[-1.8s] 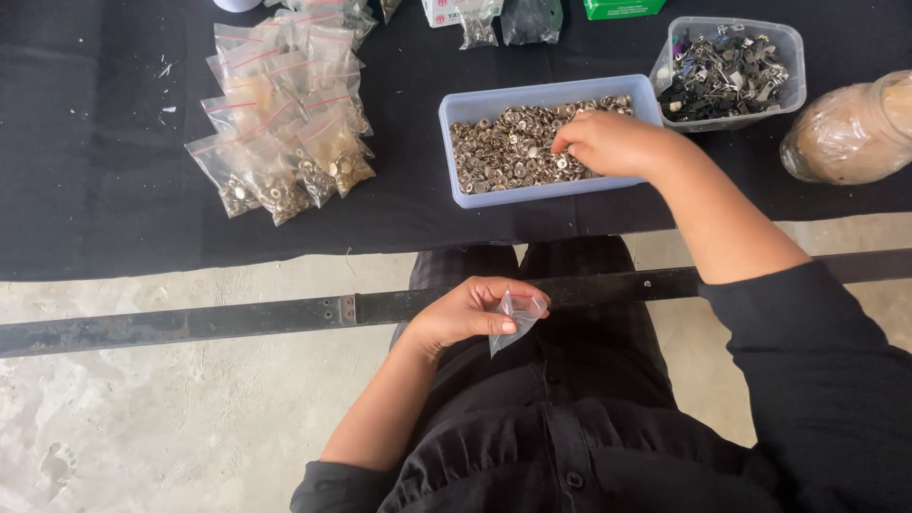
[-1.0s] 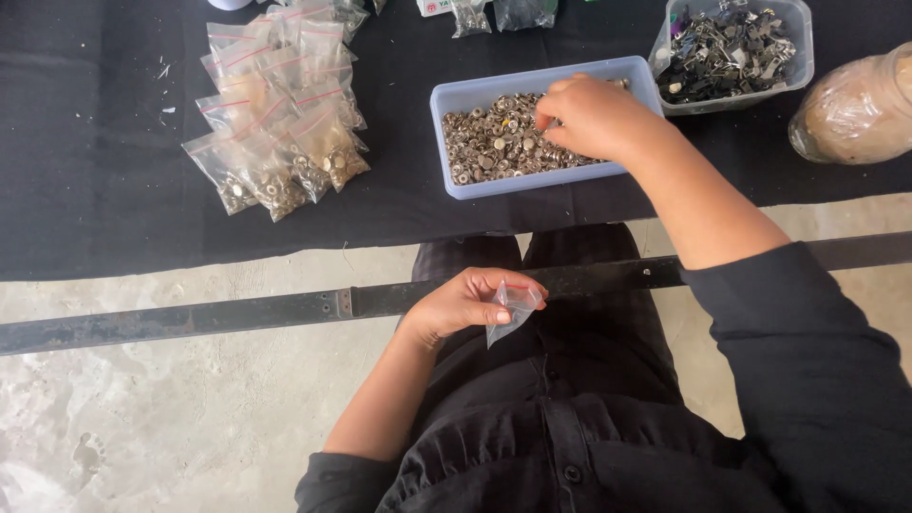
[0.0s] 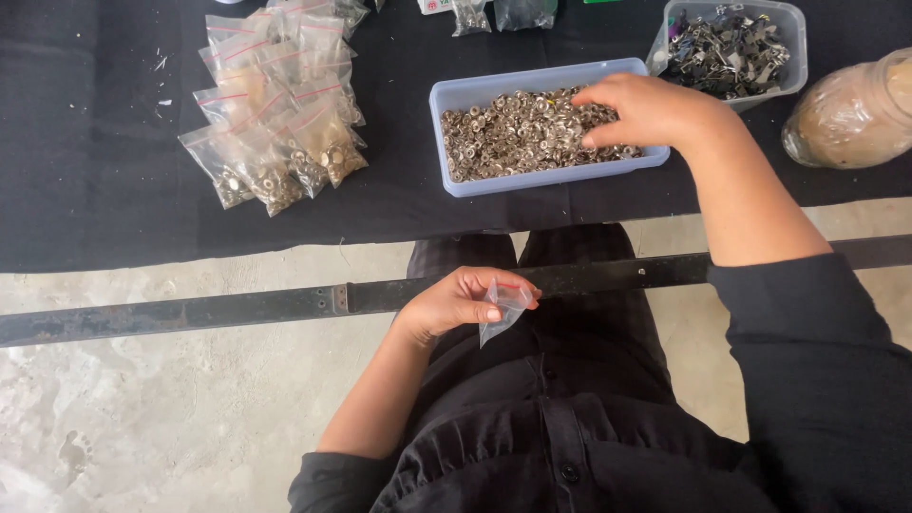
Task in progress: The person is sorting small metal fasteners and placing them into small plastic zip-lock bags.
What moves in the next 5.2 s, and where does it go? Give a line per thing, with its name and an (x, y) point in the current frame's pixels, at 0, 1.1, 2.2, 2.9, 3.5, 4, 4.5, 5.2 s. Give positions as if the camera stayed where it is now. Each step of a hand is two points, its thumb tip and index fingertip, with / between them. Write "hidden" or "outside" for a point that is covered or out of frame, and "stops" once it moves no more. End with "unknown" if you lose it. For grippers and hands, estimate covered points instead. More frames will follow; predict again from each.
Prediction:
small clear zip-lock bag: (503, 311) (481, 169) (522, 109) stops
handful of silver metal fasteners: hidden (600, 101) (566, 69) (560, 68) (554, 76) (544, 85) hidden hidden
left hand: (500, 316)/(528, 295) (486, 171)/(487, 128) (538, 129)/(518, 88) stops
right hand: (588, 143)/(575, 100) (600, 95)/(591, 83) (556, 81)/(546, 63) (548, 86)/(538, 72) (549, 94)/(537, 76) (543, 97)/(532, 80) (554, 84)/(518, 82) (574, 135)/(559, 101)

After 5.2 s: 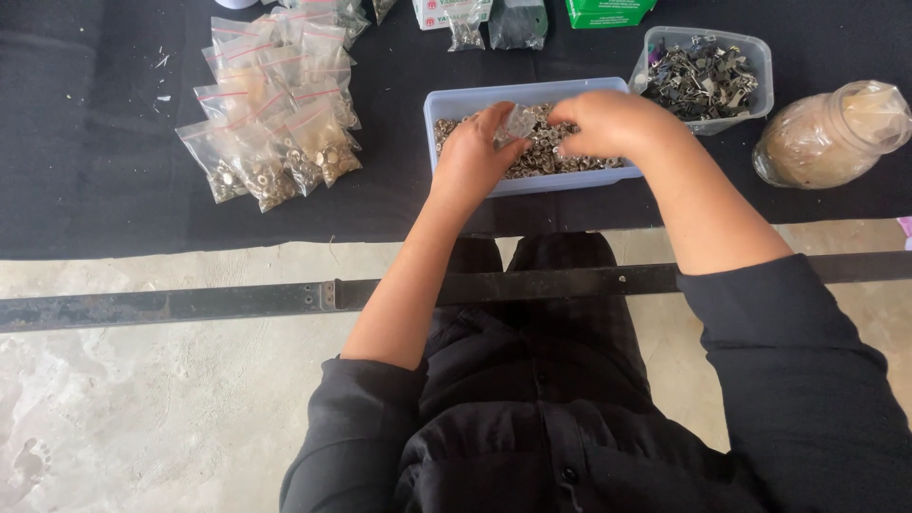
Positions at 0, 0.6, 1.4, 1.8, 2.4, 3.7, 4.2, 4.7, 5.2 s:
small clear zip-lock bag: (513, 125) (515, 125) (518, 126) (516, 125) (515, 124) (514, 125) (496, 118) (490, 130) (555, 196)
handful of silver metal fasteners: hidden (568, 135) (588, 111) (551, 95) (544, 101) hidden hidden hidden hidden
left hand: (525, 142)/(510, 107) (525, 143)/(509, 109) (525, 143)/(511, 111) (525, 143)/(510, 107) (525, 143)/(511, 106) (526, 143)/(510, 105) (509, 116)/(503, 89) (469, 96)/(495, 71) (560, 187)/(558, 134)
right hand: (563, 150)/(550, 119) (566, 135)/(553, 131) (580, 116)/(575, 104) (543, 103)/(533, 92) (535, 102)/(531, 90) (532, 104)/(513, 103) (561, 147)/(544, 125) (547, 137)/(539, 113) (566, 177)/(568, 175)

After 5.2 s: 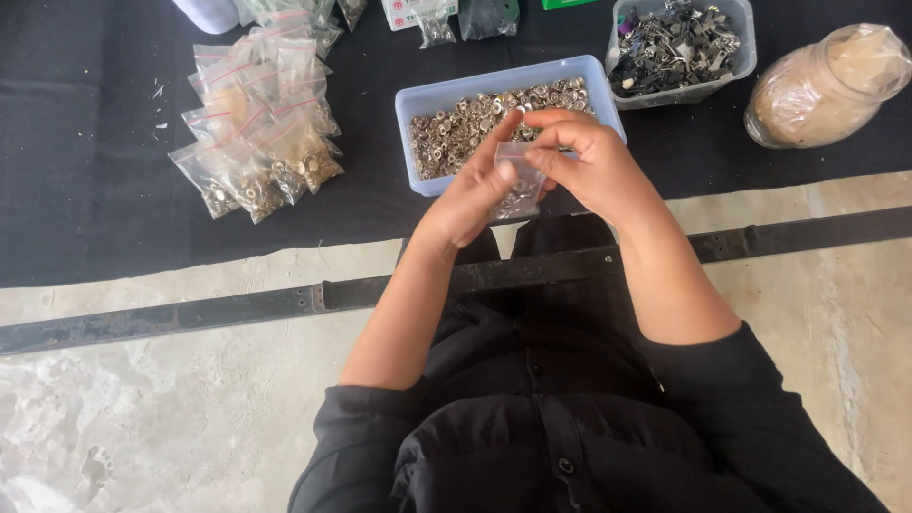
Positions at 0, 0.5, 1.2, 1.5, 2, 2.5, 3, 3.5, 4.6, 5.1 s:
small clear zip-lock bag: (517, 181) (546, 190) (515, 241) (386, 240) (199, 214) (197, 180) stops
small clear zip-lock bag: hidden hidden hidden hidden hidden hidden hidden hidden (874, 62) (600, 209)
left hand: (515, 172)/(519, 119) (556, 230)/(557, 217) (516, 238)/(523, 233) (390, 243)/(395, 235) (189, 217)/(200, 203) (177, 238)/(169, 232) (228, 220)/(184, 215) (316, 237)/(254, 216) (358, 227)/(297, 184) (571, 239)/(576, 220)
right hand: (525, 161)/(528, 158) (555, 162)/(566, 163) (521, 223)/(530, 220) (574, 207)/(574, 189) (595, 211)/(589, 201) (598, 210)/(591, 202) (599, 209)/(596, 200) outside outside (650, 192)/(646, 188)

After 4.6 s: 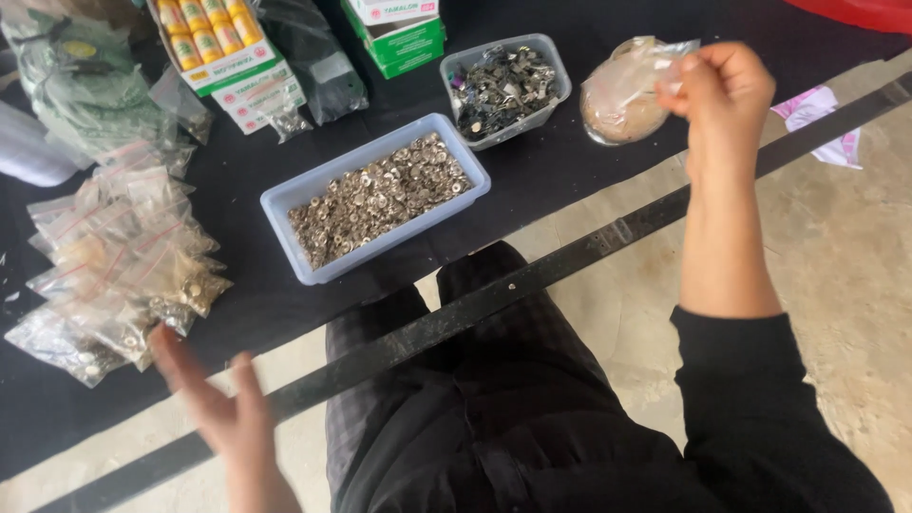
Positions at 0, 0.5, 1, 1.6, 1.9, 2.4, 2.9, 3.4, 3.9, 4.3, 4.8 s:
small clear zip-lock bag: (638, 78) (465, 264) (418, 281) (409, 316) (413, 324) (429, 334) (420, 330) (447, 355) (435, 393) (432, 388) (404, 363)
left hand: (237, 356)/(155, 337) (447, 299)/(447, 279) (384, 295)/(404, 297) (435, 358)/(376, 259) (443, 356)/(408, 302) (431, 345)/(442, 313) (426, 326)/(423, 311) (454, 368)/(449, 332) (456, 413)/(464, 367) (455, 408)/(462, 367) (404, 365)/(422, 333)
right hand: (688, 62)/(686, 64) (500, 236)/(498, 231) (460, 278)/(464, 289) (450, 315)/(438, 320) (442, 321)/(428, 299) (441, 316)/(435, 304) (445, 336)/(435, 319) (449, 383)/(473, 372) (471, 398)/(457, 403) (461, 407)/(440, 392) (429, 300)/(411, 290)

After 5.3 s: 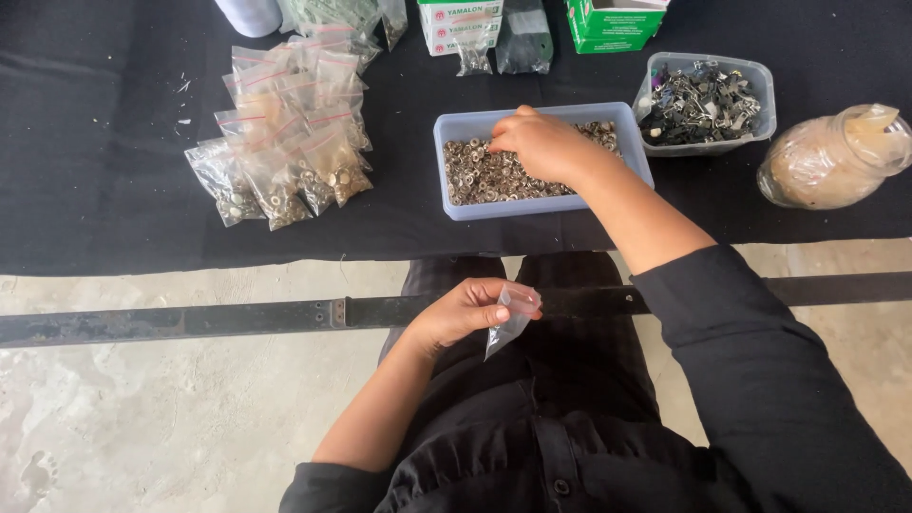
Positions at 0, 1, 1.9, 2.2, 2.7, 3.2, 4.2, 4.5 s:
small clear zip-lock bag: (509, 316) (506, 315) (508, 311) (506, 314) (504, 300) (515, 116) (530, 141) (530, 139)
handful of silver metal fasteners: hidden (590, 147) hidden hidden (566, 164) (586, 155) (589, 116) (567, 117)
left hand: (512, 315)/(533, 294) (502, 311)/(527, 310) (503, 306)/(528, 301) (502, 311)/(527, 294) (503, 290)/(526, 272) (531, 130)/(518, 96) (542, 158)/(530, 121) (541, 157)/(528, 123)
right hand: (518, 148)/(497, 155) (591, 142)/(577, 136) (594, 156)/(577, 139) (566, 190)/(554, 141) (564, 185)/(556, 166) (579, 150)/(573, 143) (582, 116)/(577, 106) (559, 120)/(549, 110)

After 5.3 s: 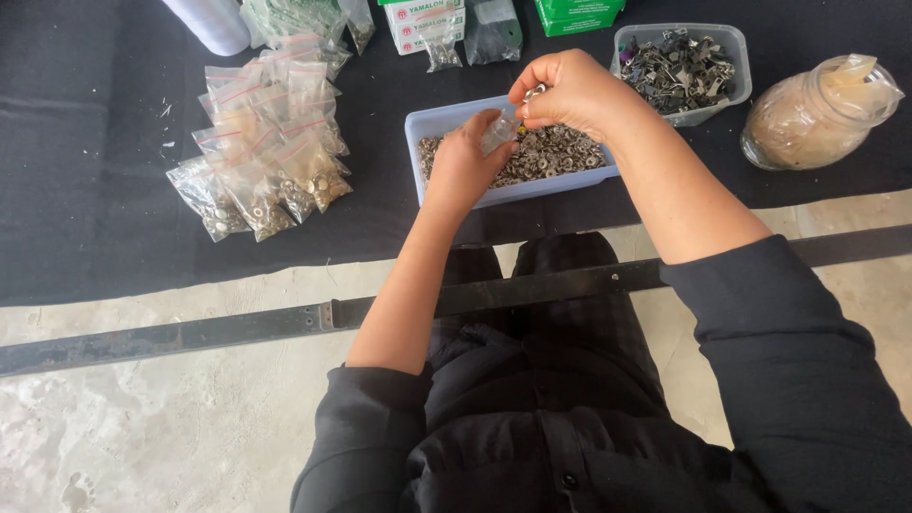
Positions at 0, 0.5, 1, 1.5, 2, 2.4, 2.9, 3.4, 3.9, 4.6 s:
handful of silver metal fasteners: hidden hidden hidden hidden hidden hidden (567, 133) (568, 138) (570, 143) (553, 116)
right hand: (519, 112)/(514, 102) (524, 112)/(509, 104) (524, 119)/(503, 110) (512, 110)/(492, 111) (537, 162)/(513, 124) (521, 160)/(515, 133) (563, 142)/(552, 135) (547, 176)/(525, 128) (562, 141)/(553, 136) (556, 116)/(549, 103)

